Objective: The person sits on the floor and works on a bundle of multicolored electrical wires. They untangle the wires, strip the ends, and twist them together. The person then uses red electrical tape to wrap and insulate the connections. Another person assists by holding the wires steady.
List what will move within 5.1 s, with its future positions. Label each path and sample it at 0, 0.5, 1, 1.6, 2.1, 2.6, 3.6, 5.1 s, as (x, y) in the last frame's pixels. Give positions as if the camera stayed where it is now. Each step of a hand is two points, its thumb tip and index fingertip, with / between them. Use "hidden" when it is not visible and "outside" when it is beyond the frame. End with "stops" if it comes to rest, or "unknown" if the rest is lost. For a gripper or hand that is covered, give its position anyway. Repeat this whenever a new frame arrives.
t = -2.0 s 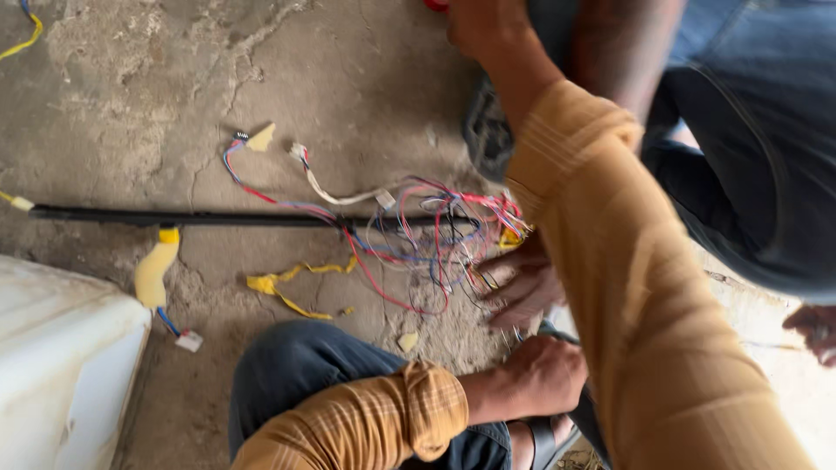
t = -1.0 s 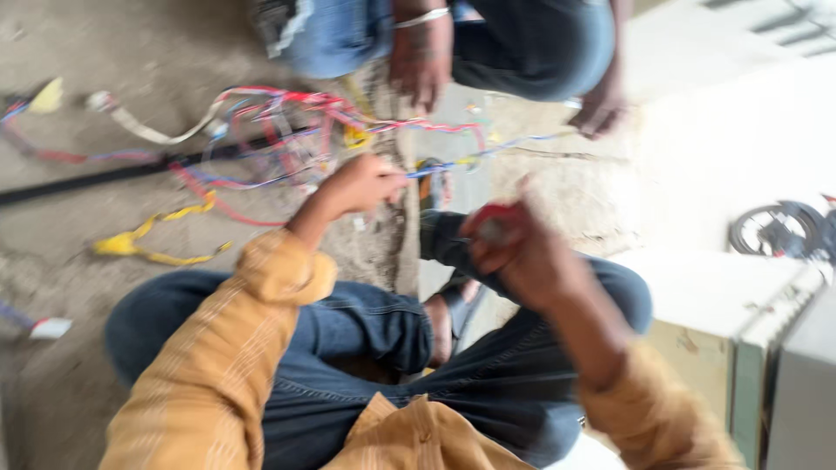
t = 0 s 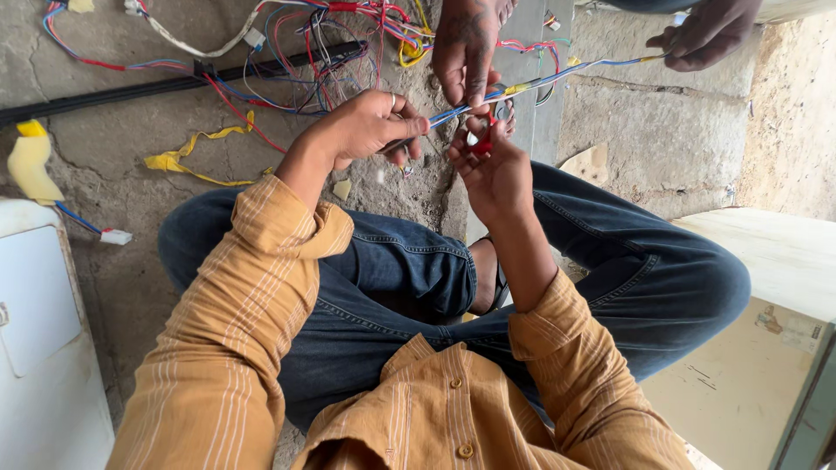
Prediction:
red electrical tape roll: (479, 138) (455, 177) (474, 186) (450, 186) (434, 190) (497, 146) (453, 125) (435, 124)
bundle of multicolored wires: (359, 72) (355, 81) (336, 78) (353, 80) (362, 88) (361, 90) (360, 88) (349, 92)
left hand: (430, 124)/(426, 134) (430, 114)/(441, 128) (439, 112)/(447, 91) (470, 103)/(452, 83) (518, 93)/(507, 87) (487, 101)/(486, 110) (447, 125)/(447, 100) (419, 121)/(425, 101)
right hand: (504, 122)/(476, 121) (421, 171)/(419, 170) (456, 183)/(444, 191) (425, 183)/(436, 189) (407, 191)/(422, 186) (490, 153)/(479, 154) (450, 150)/(447, 139) (444, 94)/(471, 100)

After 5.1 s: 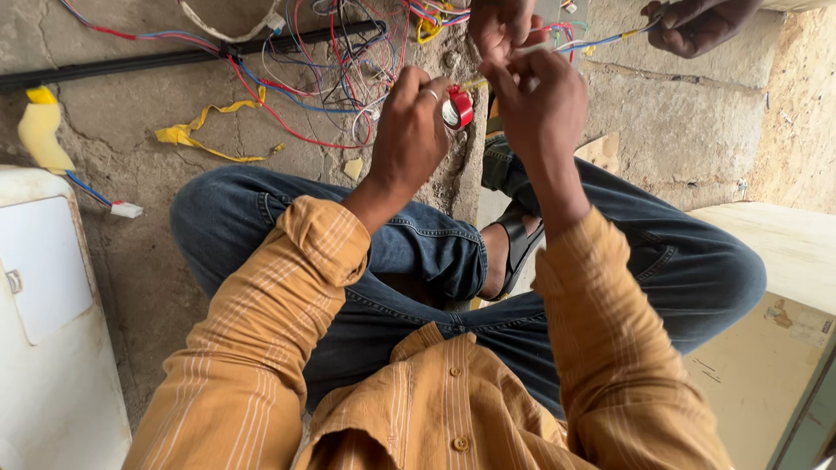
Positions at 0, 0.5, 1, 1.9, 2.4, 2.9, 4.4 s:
red electrical tape roll: (457, 107) (478, 112) (466, 109) (466, 103) (477, 120) (467, 79) (475, 104)
left hand: (440, 102)/(448, 82) (444, 99)/(445, 89) (452, 97)/(448, 88) (460, 99)/(456, 80) (453, 97)/(458, 89) (471, 97)/(464, 82) (461, 93)/(466, 82)
right hand: (469, 75)/(496, 83) (468, 127)/(476, 119) (468, 84)/(504, 75) (471, 49)/(504, 73) (468, 136)/(476, 130) (473, 43)/(491, 64) (468, 112)/(481, 112)

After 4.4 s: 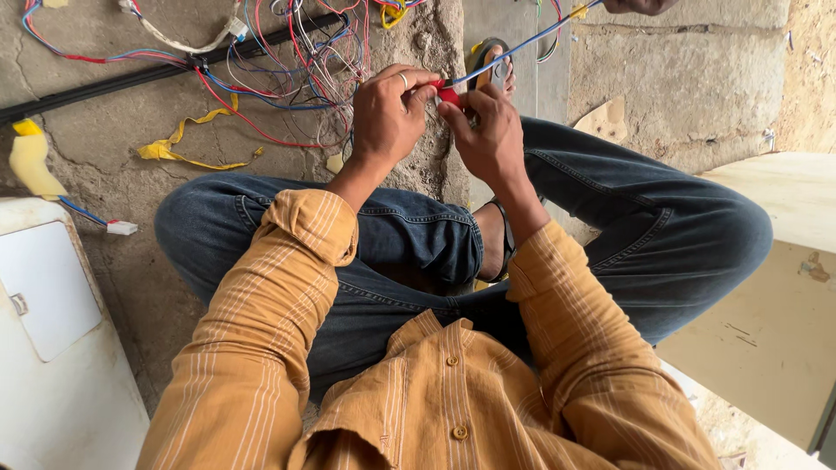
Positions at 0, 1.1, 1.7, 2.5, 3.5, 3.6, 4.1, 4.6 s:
red electrical tape roll: (448, 98) (465, 105) (453, 96) (444, 201) (436, 162) (437, 166) (441, 191) (453, 178)
bundle of multicolored wires: (340, 59) (341, 61) (341, 61) (330, 177) (315, 131) (315, 126) (319, 133) (339, 92)
left hand: (432, 89)/(436, 77) (440, 90)/(438, 85) (439, 89)/(439, 79) (429, 182)/(428, 181) (414, 159)/(414, 153) (417, 160)/(415, 154) (427, 169)/(430, 157) (426, 152)/(433, 141)
right hand: (443, 107)/(455, 104) (457, 112)/(463, 110) (453, 115)/(477, 89) (439, 196)/(449, 213) (433, 157)/(432, 174) (436, 152)/(430, 171) (438, 171)/(435, 169) (450, 133)/(455, 152)

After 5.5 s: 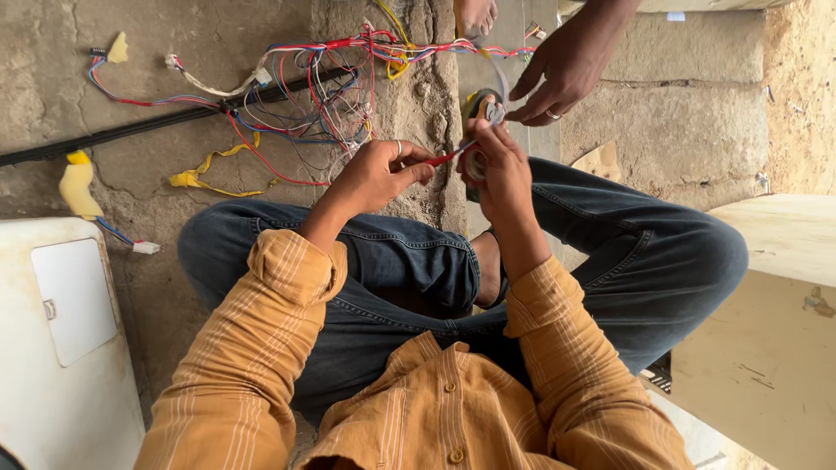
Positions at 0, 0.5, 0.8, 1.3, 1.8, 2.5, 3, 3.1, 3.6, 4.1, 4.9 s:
red electrical tape roll: (475, 163) (550, 145) (558, 139) (494, 178) (497, 183) (462, 213) (435, 213) (434, 260) (462, 291) (489, 322) (424, 165)
bundle of multicolored wires: (346, 104) (344, 103) (347, 106) (349, 100) (343, 105) (345, 109) (346, 101) (343, 98) (340, 98) (318, 97) (333, 103)
left hand: (430, 169)/(437, 161) (419, 162)/(428, 172) (420, 159)/(429, 173) (427, 170)/(443, 174) (435, 157)/(449, 163) (438, 153)/(427, 151) (416, 160)/(426, 147) (413, 163)/(424, 147) (418, 162)/(406, 150) (402, 154)/(400, 133) (411, 161)/(408, 147)
right hand: (486, 122)/(470, 127) (573, 104)/(570, 83) (579, 94)/(561, 90) (500, 137)/(489, 133) (489, 145)/(472, 149) (481, 162)/(463, 199) (453, 206)/(428, 212) (455, 283)/(434, 275) (570, 441)/(537, 429) (460, 325)/(454, 304) (423, 175)/(420, 170)

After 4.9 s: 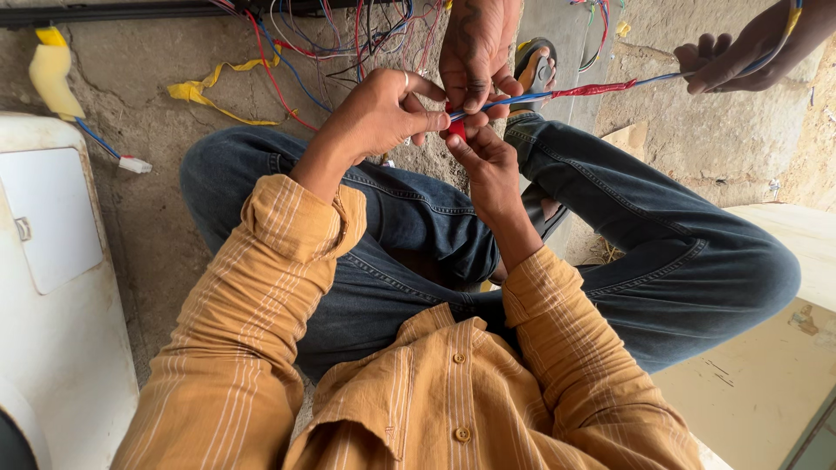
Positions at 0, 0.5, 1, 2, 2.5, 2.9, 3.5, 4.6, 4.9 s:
red electrical tape roll: (455, 131) (456, 132) (459, 133) (451, 63) (461, 127) (475, 137) (460, 88) (472, 126) (488, 132)
bundle of multicolored wires: (366, 39) (360, 43) (361, 45) (355, 54) (357, 58) (361, 61) (363, 57) (365, 63) (368, 66)
left hand: (446, 125)/(444, 107) (443, 130)/(445, 111) (444, 127)/(447, 100) (440, 111)/(439, 95) (433, 121)/(450, 100) (454, 128)/(454, 114) (441, 115)/(454, 93) (444, 121)/(465, 99) (468, 126)/(470, 119)
right hand: (452, 141)/(449, 135) (453, 149)/(448, 137) (455, 143)/(451, 138) (440, 70)/(464, 75) (461, 143)/(474, 139) (461, 151)/(493, 159) (476, 97)/(515, 93) (479, 78)/(501, 85) (470, 154)/(495, 146)

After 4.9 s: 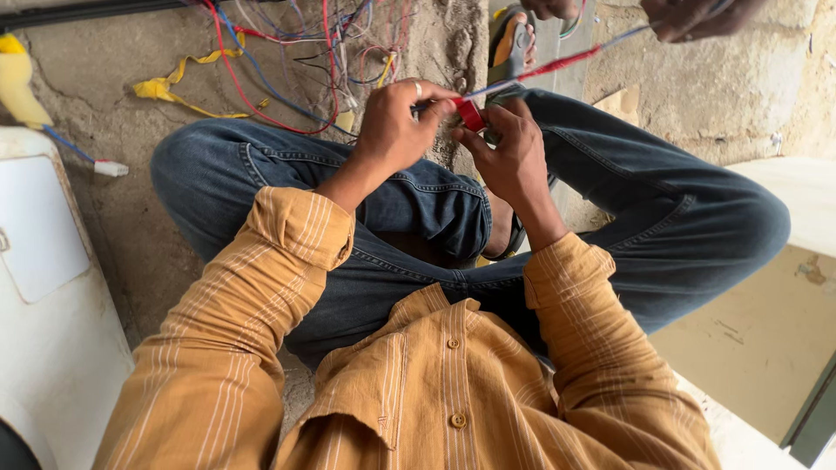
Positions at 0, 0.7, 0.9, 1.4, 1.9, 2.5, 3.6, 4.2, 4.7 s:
red electrical tape roll: (469, 115) (463, 68) (473, 109) (493, 86) (474, 103) (497, 61) (509, 51) (498, 117) (481, 89)
left hand: (448, 109)/(450, 102) (437, 103)/(448, 80) (450, 103)/(452, 90) (443, 102)/(450, 96) (456, 93)/(456, 82) (452, 99)/(454, 91) (463, 100)/(462, 94) (466, 105)/(480, 94) (450, 111)/(470, 90)
right hand: (451, 139)/(477, 129) (461, 51)/(496, 71) (467, 120)/(497, 115) (493, 101)/(497, 107) (486, 111)/(510, 110) (494, 66)/(500, 81) (504, 55)/(515, 67) (500, 104)/(506, 108) (491, 51)/(508, 66)

